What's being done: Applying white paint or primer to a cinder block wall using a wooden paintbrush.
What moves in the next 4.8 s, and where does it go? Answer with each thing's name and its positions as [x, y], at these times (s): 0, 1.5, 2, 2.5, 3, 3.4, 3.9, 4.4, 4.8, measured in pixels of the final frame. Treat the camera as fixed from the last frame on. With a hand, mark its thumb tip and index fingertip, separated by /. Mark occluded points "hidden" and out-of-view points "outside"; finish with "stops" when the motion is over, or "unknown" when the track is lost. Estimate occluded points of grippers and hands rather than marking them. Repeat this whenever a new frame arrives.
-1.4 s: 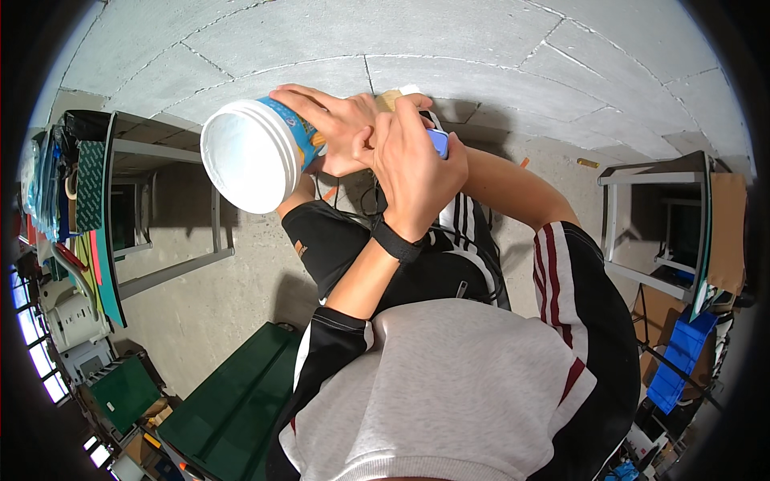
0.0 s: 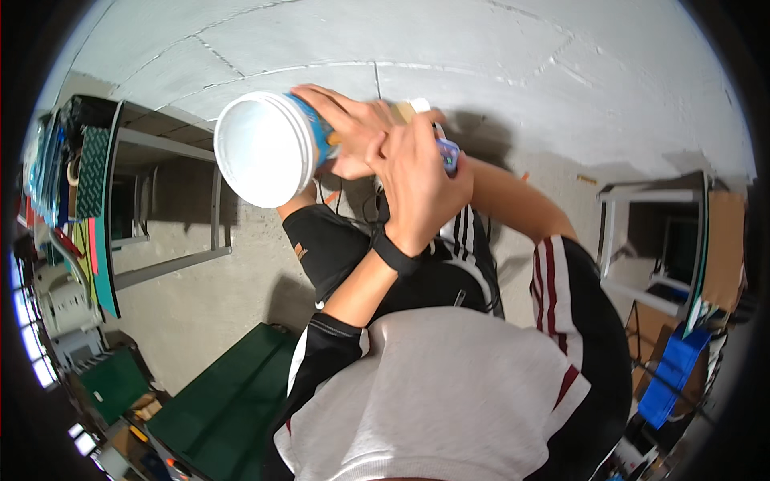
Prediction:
white paint tub with blue label: [274, 147] [335, 149] [295, 192] [333, 174] [336, 171] [330, 174] [326, 160] [365, 154] [359, 161]
wooden paintbrush: [398, 113] [418, 128] [556, 137] [426, 232] [409, 167] [313, 193] [345, 166] [385, 150] [395, 154]
left hand: [453, 154]/[440, 121] [264, 175]/[303, 135] [254, 220]/[284, 179] [280, 189]/[312, 158] [287, 181]/[321, 157] [272, 184]/[301, 158] [260, 175]/[302, 142] [290, 154]/[332, 131] [283, 162]/[325, 138]
right hand: [344, 153]/[304, 93] [387, 128]/[366, 111] [572, 96]/[558, 110] [513, 244]/[467, 216] [490, 158]/[457, 163] [346, 197]/[339, 185] [380, 163]/[372, 161] [399, 165]/[404, 155] [412, 151]/[417, 160]

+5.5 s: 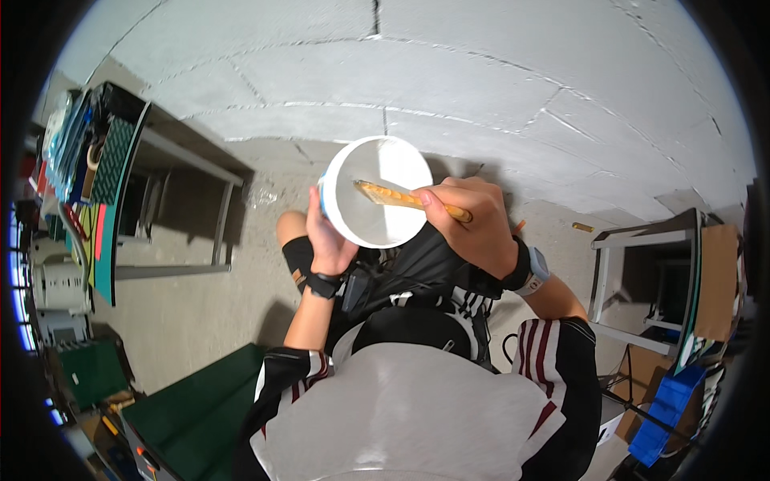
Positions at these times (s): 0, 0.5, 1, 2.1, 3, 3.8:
white paint tub with blue label: [375, 192] [415, 159] [425, 154] [337, 177] [322, 207] [317, 205]
wooden paintbrush: [403, 200] [522, 175] [523, 132] [533, 192] [429, 142] [451, 142]
left hand: [310, 189]/[347, 172] [359, 161]/[398, 157] [378, 152]/[414, 153] [318, 191]/[355, 183] [303, 217]/[338, 204] [301, 216]/[338, 202]
right hand: [431, 194]/[420, 195] [571, 188]/[544, 181] [568, 164]/[539, 149] [550, 215]/[540, 206] [458, 156]/[448, 146] [474, 154]/[465, 145]

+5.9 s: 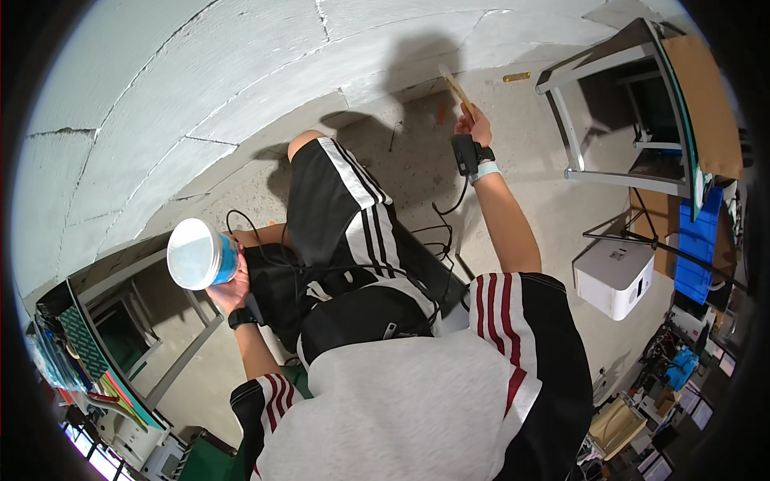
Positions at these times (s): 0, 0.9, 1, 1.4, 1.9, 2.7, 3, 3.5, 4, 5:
white paint tub with blue label: [201, 255] [186, 278] [186, 277] [186, 280] [186, 282] [188, 277] stops
wooden paintbrush: [458, 93] [445, 90] [431, 86] [385, 104] [436, 91] [395, 103] [415, 100] [388, 108] [455, 93] [442, 92]
left hand: [200, 266]/[219, 241] [189, 291]/[201, 266] [189, 290]/[201, 264] [188, 291]/[201, 265] [190, 293]/[202, 267] [189, 289]/[202, 263] stops
right hand: [476, 107]/[467, 103] [456, 105]/[452, 98] [446, 108]/[442, 101] [401, 114]/[394, 111] [446, 106]/[440, 100] [408, 114]/[400, 110] [432, 108]/[423, 105] [401, 116]/[396, 113] [460, 100]/[455, 95] [455, 103]/[454, 97]

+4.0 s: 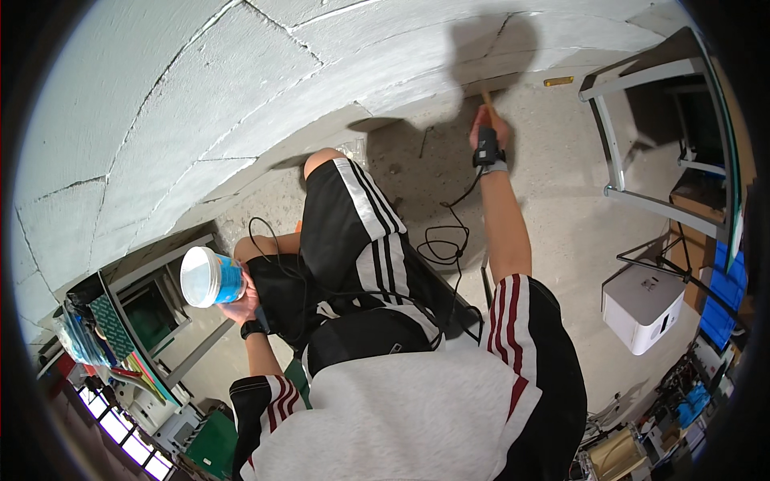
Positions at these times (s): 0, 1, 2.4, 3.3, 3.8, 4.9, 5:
wooden paintbrush: [487, 102] [472, 102] [498, 88] [493, 84] [443, 95] [486, 90] [456, 95]
right hand: [493, 110]/[487, 104] [485, 116]/[485, 107] [511, 105]/[507, 99] [505, 105]/[504, 99] [471, 107]/[465, 103] [498, 111]/[494, 104] [474, 115]/[470, 109]

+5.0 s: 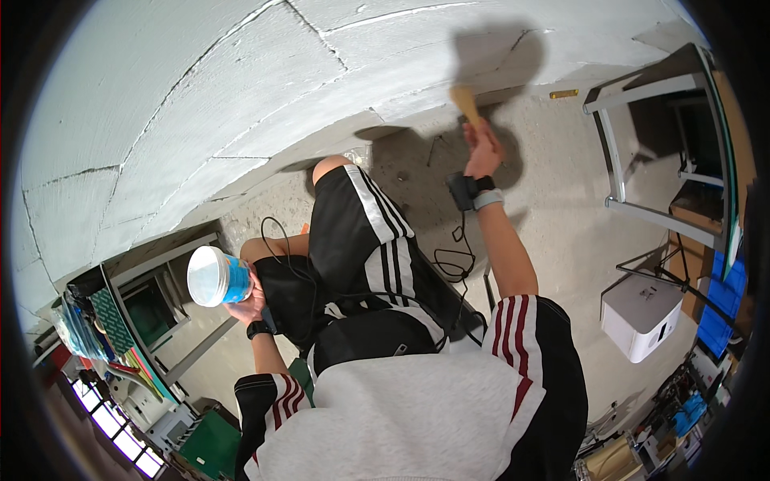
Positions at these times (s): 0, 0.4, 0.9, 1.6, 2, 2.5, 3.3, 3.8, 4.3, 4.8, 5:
white paint tub with blue label: [218, 278] [218, 273] [218, 266] [213, 261] [212, 251] [218, 241] [263, 225] [260, 246] [263, 245] [273, 239] [272, 241]
wooden paintbrush: [467, 106] [443, 108] [497, 104] [473, 97] [505, 101] [460, 103] [397, 145] [239, 274] [237, 275] [247, 273] [242, 263]
left hand: [218, 291]/[234, 266] [215, 288]/[230, 263] [215, 284]/[230, 257] [211, 278]/[226, 252] [209, 268]/[226, 244] [213, 258]/[230, 236] [232, 247]/[248, 223] [231, 269]/[248, 239] [232, 264]/[249, 235] [237, 257]/[254, 231] [239, 256]/[253, 234]
right hand: [484, 126]/[480, 120] [471, 117]/[463, 114] [511, 121]/[507, 115] [480, 117]/[481, 110] [510, 123]/[507, 116] [483, 120]/[477, 113] [480, 145]/[445, 136] [237, 271]/[238, 263] [235, 272]/[237, 265] [242, 269]/[246, 262] [237, 263]/[244, 255]

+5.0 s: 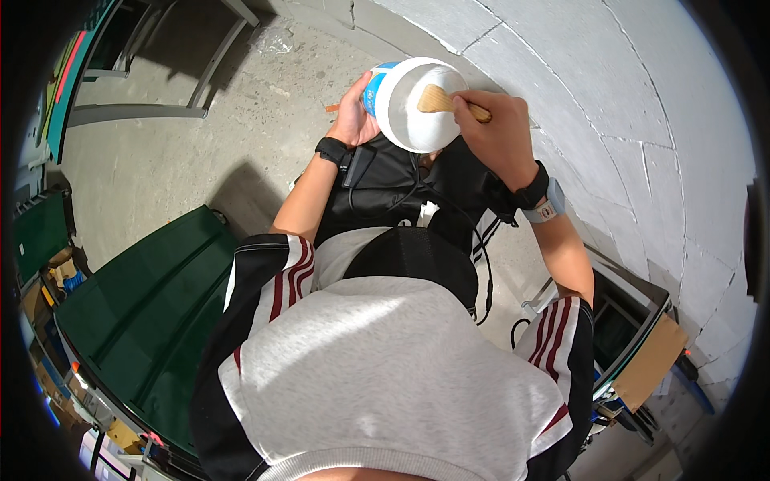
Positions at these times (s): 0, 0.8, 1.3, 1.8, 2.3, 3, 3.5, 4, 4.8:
white paint tub with blue label: [416, 105] [414, 90] [367, 76] [309, 48] [296, 46] [310, 37] [318, 36] [313, 33] [325, 33]
wooden paintbrush: [448, 103] [487, 108] [551, 136] [577, 230] [587, 233] [586, 230] [587, 227] [587, 229] [580, 219]
left hand: [367, 72]/[400, 76] [359, 67]/[399, 70] [333, 75]/[364, 72] [305, 62]/[333, 53] [293, 62]/[322, 58] [300, 48]/[330, 50] [304, 47]/[339, 51] [303, 41]/[333, 46] [316, 39]/[341, 45]
right hand: [455, 101]/[454, 101] [529, 123]/[510, 113] [569, 169]/[561, 152] [575, 246]/[574, 238] [582, 247]/[583, 241] [581, 241]/[584, 235] [579, 238]/[583, 233] [579, 239]/[582, 235] [575, 234]/[577, 227]

